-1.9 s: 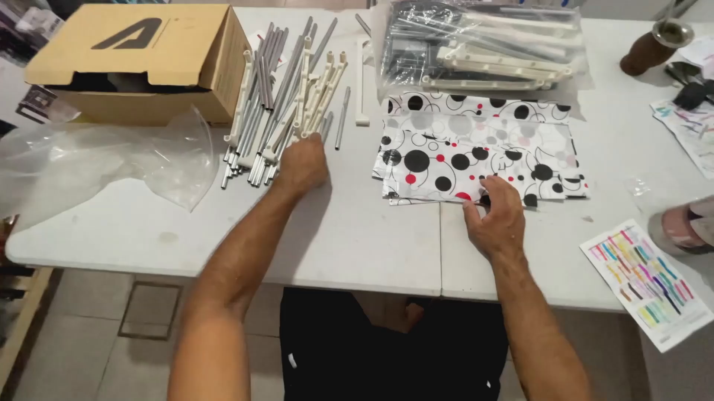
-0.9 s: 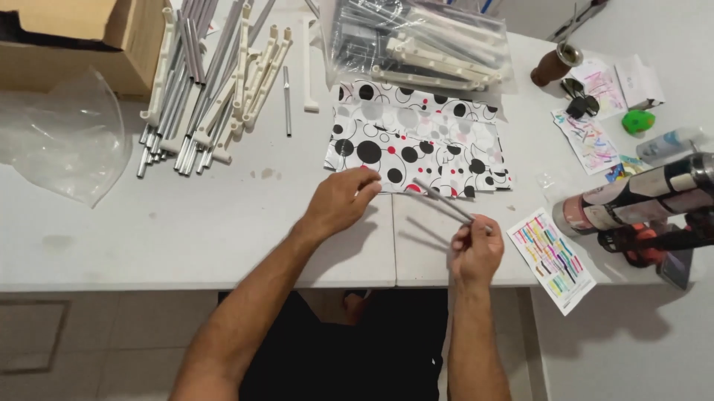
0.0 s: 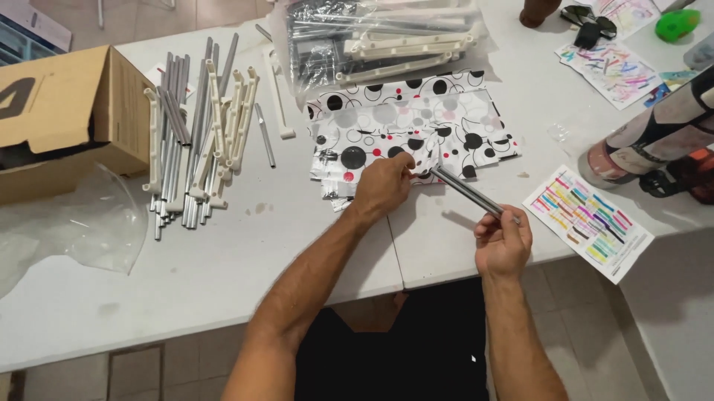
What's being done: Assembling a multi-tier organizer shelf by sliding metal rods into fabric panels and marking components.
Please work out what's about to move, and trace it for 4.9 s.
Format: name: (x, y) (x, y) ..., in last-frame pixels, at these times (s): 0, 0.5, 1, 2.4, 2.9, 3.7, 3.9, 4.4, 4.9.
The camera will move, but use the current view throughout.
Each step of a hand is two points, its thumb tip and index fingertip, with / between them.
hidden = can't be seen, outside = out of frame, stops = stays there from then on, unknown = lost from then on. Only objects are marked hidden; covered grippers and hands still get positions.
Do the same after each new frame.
short metal rod: (471, 190) (466, 195) (427, 185) (430, 208) (413, 222) stops
short metal rod: (465, 194) (460, 195) (424, 199) (411, 203) (422, 234) stops
polka-dot fabric panel: (374, 159) (356, 165) (311, 208) (337, 235) (326, 244) stops
left hand: (406, 177)/(413, 168) (320, 162)/(322, 151) (268, 167)/(272, 162) (280, 172)/(297, 177) (286, 177)/(305, 185) (287, 180)/(305, 190) stops
right hand: (510, 211)/(504, 207) (494, 215)/(491, 210) (468, 201)/(469, 188) (449, 227)/(446, 211) (449, 233)/(444, 221) stops

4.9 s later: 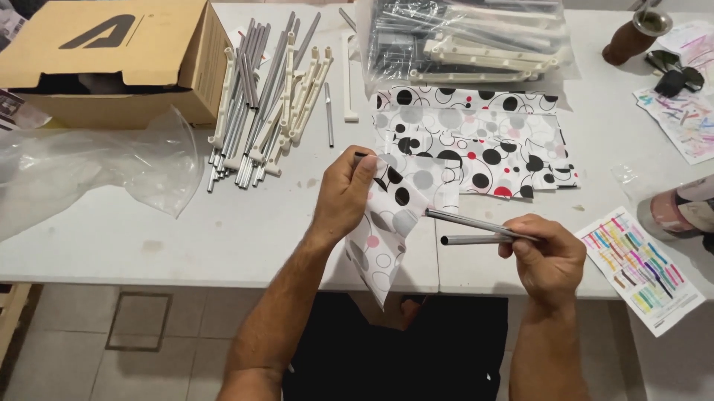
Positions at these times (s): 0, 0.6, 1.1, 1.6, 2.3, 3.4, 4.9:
short metal rod: (479, 224) (479, 225) (479, 223) (483, 214) (491, 213) (478, 210) (481, 204)
short metal rod: (483, 239) (483, 239) (477, 237) (479, 227) (484, 228) (471, 234) (468, 228)
left hand: (371, 157)/(377, 169) (372, 157)/(377, 169) (369, 161)/(375, 171) (366, 173)/(365, 175) (349, 165)/(356, 171) (357, 162)/(364, 169) (347, 165)/(354, 168)
right hand: (518, 243)/(516, 228) (518, 243)/(516, 227) (518, 239)/(516, 226) (523, 228)/(519, 218) (528, 229)/(527, 215) (522, 223)/(518, 207) (528, 215)/(518, 203)

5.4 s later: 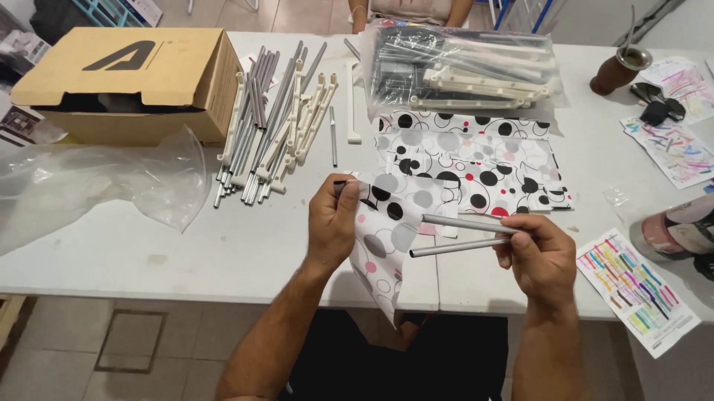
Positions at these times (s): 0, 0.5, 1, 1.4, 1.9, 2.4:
short metal rod: (473, 225) (467, 223) (472, 221) (462, 224) (456, 218) (440, 222)
short metal rod: (460, 247) (455, 243) (460, 241) (451, 258) (454, 261) (462, 262)
polka-dot fabric panel: (383, 245) (384, 239) (384, 239) (379, 235) (381, 230) (398, 264)
left hand: (351, 180)/(364, 190) (343, 182)/(358, 188) (342, 180)/(357, 187) (335, 188)/(344, 189) (344, 193)/(349, 192) (366, 225)/(378, 214)

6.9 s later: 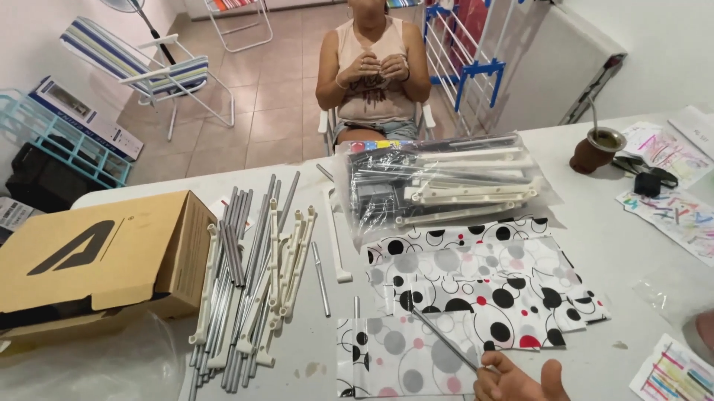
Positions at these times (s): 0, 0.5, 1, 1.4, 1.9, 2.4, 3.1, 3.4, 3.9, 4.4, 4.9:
short metal rod: (358, 340) (358, 340) (358, 340) (358, 340) (358, 340) (358, 340) hidden hidden hidden (354, 361) (347, 373)
polka-dot fabric panel: (411, 356) (411, 356) (411, 356) (411, 356) (411, 356) (411, 356) (411, 356) (411, 356) (411, 356) (423, 361) (412, 381)
right hand: (557, 361)/(484, 361) outside outside outside/(518, 383) outside outside outside outside outside outside (457, 363)/(463, 358)

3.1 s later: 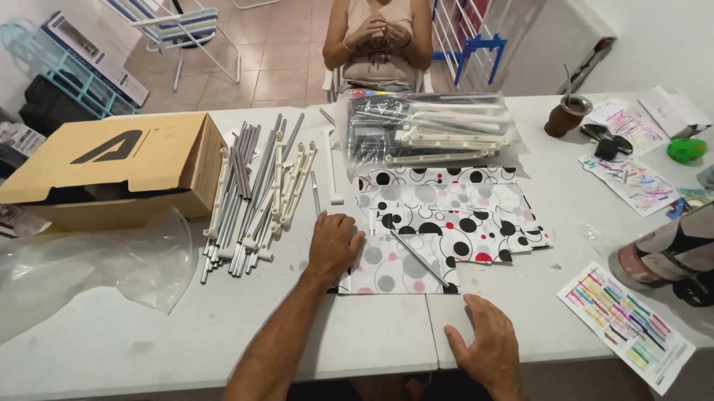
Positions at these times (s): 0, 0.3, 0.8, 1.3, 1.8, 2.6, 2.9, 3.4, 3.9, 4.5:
short metal rod: hidden hidden hidden (346, 263) (341, 269) (357, 287) (339, 282) (335, 280) (331, 264) (302, 268)
short metal rod: (419, 258) (419, 258) (419, 258) (419, 258) (422, 251) (467, 209) (467, 209) (468, 206) (446, 286) (423, 354)
polka-dot fabric panel: (399, 264) (399, 264) (399, 264) (402, 265) (392, 273) (403, 306) (399, 299) (390, 291) (343, 323) (329, 314)
left hand: (362, 235)/(353, 228) (374, 249)/(359, 221) (371, 255)/(359, 232) (353, 257)/(341, 234) (341, 265)/(337, 259) (356, 287)/(361, 277) (353, 290)/(343, 258) (334, 289)/(331, 261) (325, 271)/(328, 252) (362, 382)/(359, 347)
right hand: (449, 328)/(467, 295) (451, 327)/(467, 295) (451, 328)/(467, 297) (452, 322)/(469, 295) (429, 263)/(434, 262) (364, 284)/(365, 260) (401, 259)/(407, 230) (484, 210)/(488, 215) (468, 289)/(460, 282) (451, 356)/(445, 350)

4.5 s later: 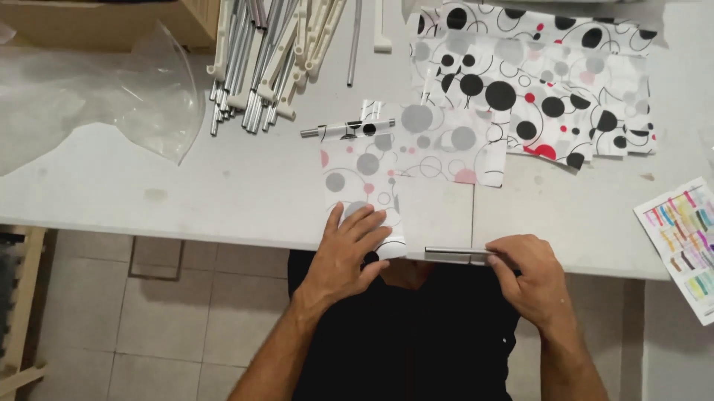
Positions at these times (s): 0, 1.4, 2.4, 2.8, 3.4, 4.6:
short metal rod: (347, 127) (347, 127) (347, 127) (347, 127) (347, 127) (292, 189)
short metal rod: (465, 253) (432, 233) (429, 235) (425, 239) hidden (393, 246)
polka-dot fabric panel: (359, 189) (343, 178) (352, 185) (356, 192) (366, 201) (346, 216)
left hand: (387, 264)/(390, 231) (378, 238)/(378, 222) (382, 247)/(383, 229) (388, 251)/(380, 245) (436, 250)/(421, 248) (303, 203)/(302, 184)
right hand: (490, 256)/(485, 250) (450, 243)/(446, 236) (458, 230)/(451, 229) (446, 232)/(440, 226) (418, 223)/(404, 208) (371, 251)/(407, 231)

